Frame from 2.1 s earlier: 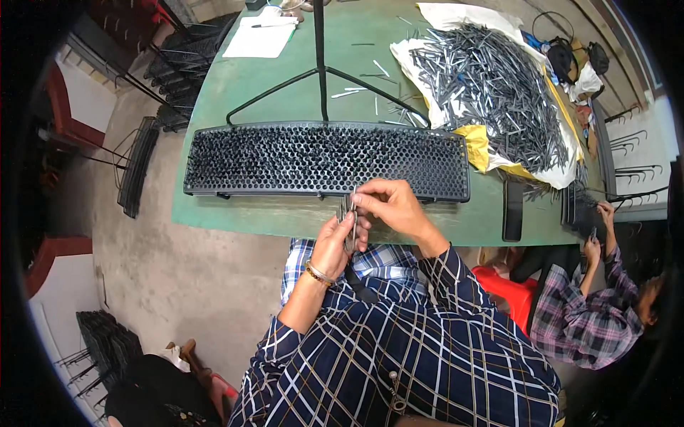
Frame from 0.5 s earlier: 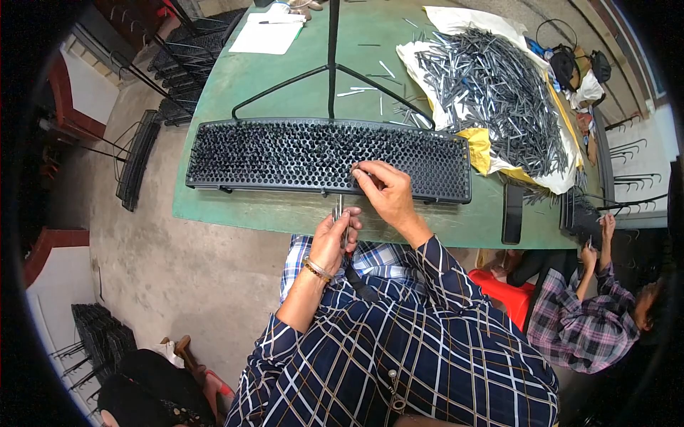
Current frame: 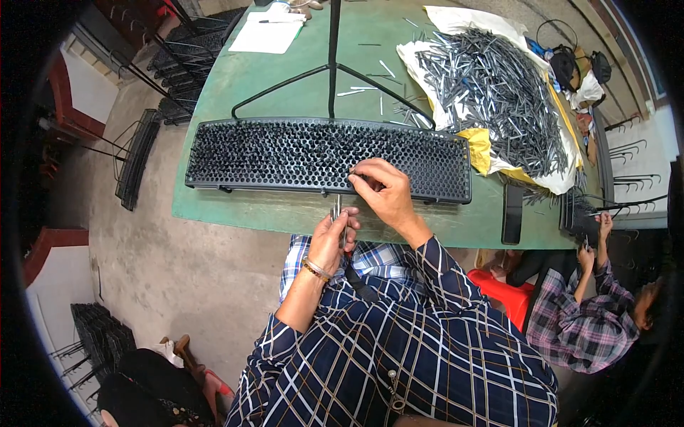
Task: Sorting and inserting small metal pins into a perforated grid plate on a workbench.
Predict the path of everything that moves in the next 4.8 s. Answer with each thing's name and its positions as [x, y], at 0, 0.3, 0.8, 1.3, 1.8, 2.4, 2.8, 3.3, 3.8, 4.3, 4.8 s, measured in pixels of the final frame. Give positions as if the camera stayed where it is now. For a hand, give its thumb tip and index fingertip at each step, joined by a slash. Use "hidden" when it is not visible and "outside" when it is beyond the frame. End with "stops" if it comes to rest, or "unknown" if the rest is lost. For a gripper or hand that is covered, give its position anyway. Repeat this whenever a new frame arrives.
small bunch of metal pins: [339, 217] [338, 216] [348, 218] [366, 213] [361, 217] [349, 205] [353, 206] [363, 218] [365, 219] [365, 216] [369, 216]
left hand: [344, 212]/[356, 211] [344, 213]/[355, 212] [355, 216]/[366, 220] [374, 211]/[386, 214] [369, 213]/[379, 207] [361, 203]/[366, 197] [364, 203]/[367, 198] [368, 216]/[377, 209] [369, 218]/[378, 211] stops
right hand: [356, 179]/[357, 171] [354, 181]/[353, 175] [362, 203]/[360, 198] [382, 187]/[378, 186] [380, 161]/[382, 154] [376, 179]/[375, 173] [381, 185]/[380, 183] [379, 164]/[380, 158] [377, 166]/[380, 160] [373, 174]/[376, 167] [374, 175]/[378, 164]

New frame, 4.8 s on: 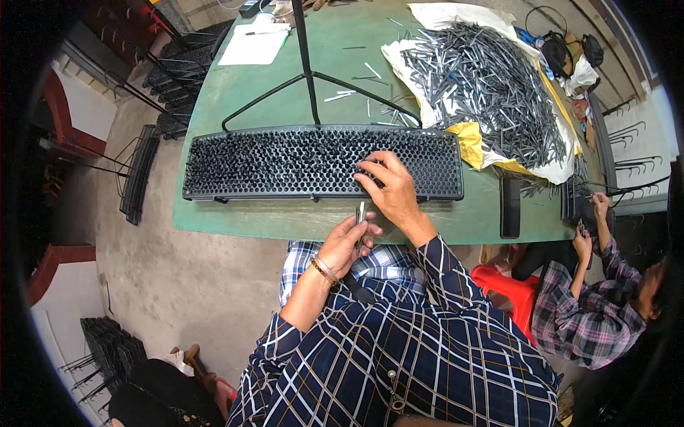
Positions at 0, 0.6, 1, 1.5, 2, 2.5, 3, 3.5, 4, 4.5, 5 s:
small bunch of metal pins: [361, 218] [358, 217] [354, 217] [354, 217] [356, 221] [356, 218] [344, 212] [345, 211] [348, 211] stops
left hand: [365, 222]/[374, 215] [364, 223]/[373, 215] [360, 220]/[370, 212] [359, 219]/[369, 212] [361, 219]/[372, 215] [359, 219]/[367, 217] [349, 213]/[359, 212] [350, 214]/[362, 210] [353, 217]/[366, 213] stops
right hand: [362, 177]/[365, 166] [358, 180]/[356, 172] [357, 182]/[354, 172] [360, 182]/[360, 173] [369, 181]/[365, 178] [356, 175]/[355, 167] [357, 200]/[359, 192] [362, 175]/[361, 171] [360, 172]/[357, 168] [354, 180]/[355, 173] [352, 186]/[353, 177]

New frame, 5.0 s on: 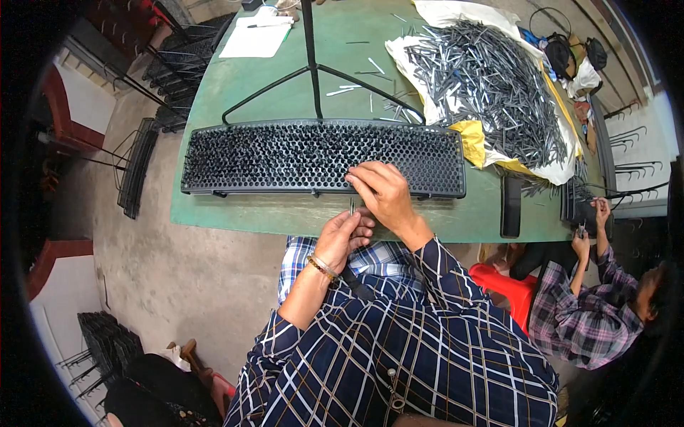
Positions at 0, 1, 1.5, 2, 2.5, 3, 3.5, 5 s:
black perforated grid rack with hanger: [324, 157] [324, 157] [324, 157] [324, 157] [324, 157] [327, 153] [321, 153] [466, 96]
left hand: [356, 214]/[368, 213] [368, 210]/[380, 209] [366, 217]/[375, 213] [365, 219]/[373, 214] [358, 218]/[365, 211] [323, 191]/[330, 194] [300, 192]/[312, 198] [453, 70]/[424, 59]
right hand: [354, 181]/[355, 172] [374, 186]/[371, 182] [370, 165]/[368, 159] [364, 177]/[364, 167] [368, 177]/[369, 166] [460, 169]/[466, 164] [446, 175]/[450, 174] [435, 192]/[438, 188]

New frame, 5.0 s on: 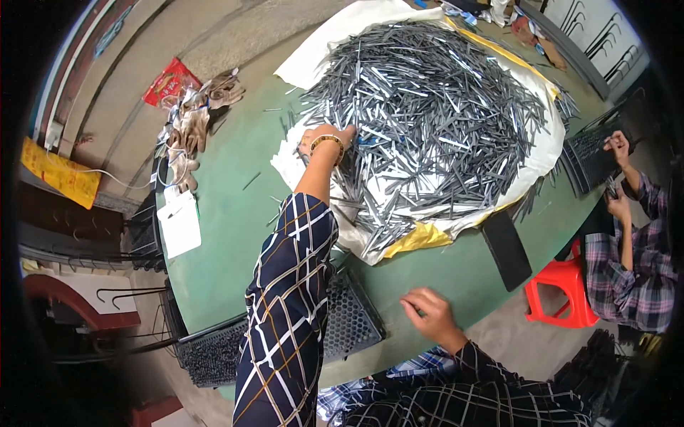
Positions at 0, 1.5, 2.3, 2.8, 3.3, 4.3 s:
large handful of metal pins: hidden hidden [324, 128] [336, 135] [308, 138] [317, 140]
left hand: [356, 129]/[322, 137] [349, 141]/[324, 140] [335, 140]/[321, 142] [346, 143]/[324, 137] [319, 131]/[317, 134] [320, 128]/[318, 132]

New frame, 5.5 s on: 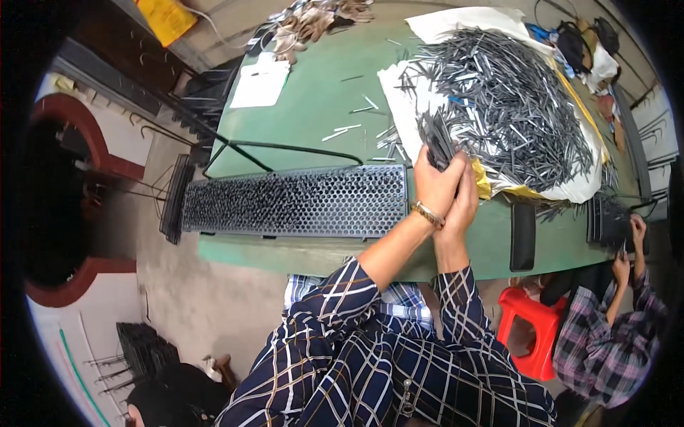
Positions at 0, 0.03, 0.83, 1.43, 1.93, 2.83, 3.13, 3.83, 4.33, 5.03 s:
large handful of metal pins: [436, 142] [432, 145] [358, 223] [338, 260] [332, 256] [330, 258] [334, 260] [323, 259] [315, 260] [314, 260]
left hand: [458, 152]/[449, 145] [456, 156]/[446, 149] [377, 226]/[381, 218] [347, 263]/[356, 254] [339, 252]/[349, 242] [337, 251]/[344, 248] [341, 253]/[349, 248] [332, 261]/[334, 253] [323, 260]/[327, 246] [324, 261]/[331, 248]
right hand: [467, 164]/[454, 148] [465, 169]/[452, 153] [372, 244]/[376, 219] [340, 220]/[342, 216] [345, 186]/[346, 179] [351, 198]/[350, 189] [336, 175]/[336, 165] [335, 187]/[333, 179] [339, 198]/[329, 190] [342, 191]/[337, 185]

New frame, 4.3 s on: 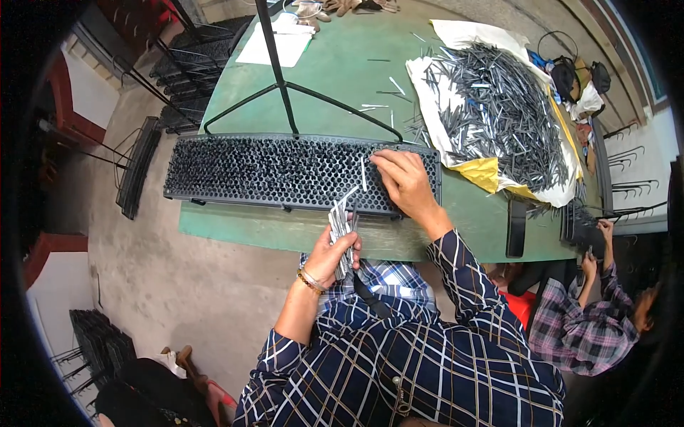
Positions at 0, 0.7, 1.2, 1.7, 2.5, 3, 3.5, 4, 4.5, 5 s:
large handful of metal pins: [342, 235] [342, 235] [345, 236] [347, 236] [346, 237] [334, 238] [332, 237] [335, 230] [340, 240] [321, 235]
left hand: [356, 235]/[354, 220] [357, 236]/[360, 223] [358, 238]/[361, 226] [360, 238]/[362, 226] [362, 241]/[363, 225] [349, 245]/[350, 228] [348, 244]/[346, 226] [351, 236]/[347, 222] [355, 246]/[351, 228] [337, 240]/[333, 223]
right hand: [384, 170]/[377, 160] [388, 164]/[387, 157] [382, 166]/[383, 157] [382, 163]/[383, 160] [382, 163]/[381, 159] [366, 204]/[361, 183] [371, 209]/[369, 197] [386, 202]/[381, 192] [380, 160]/[378, 153] [374, 157]/[370, 151]

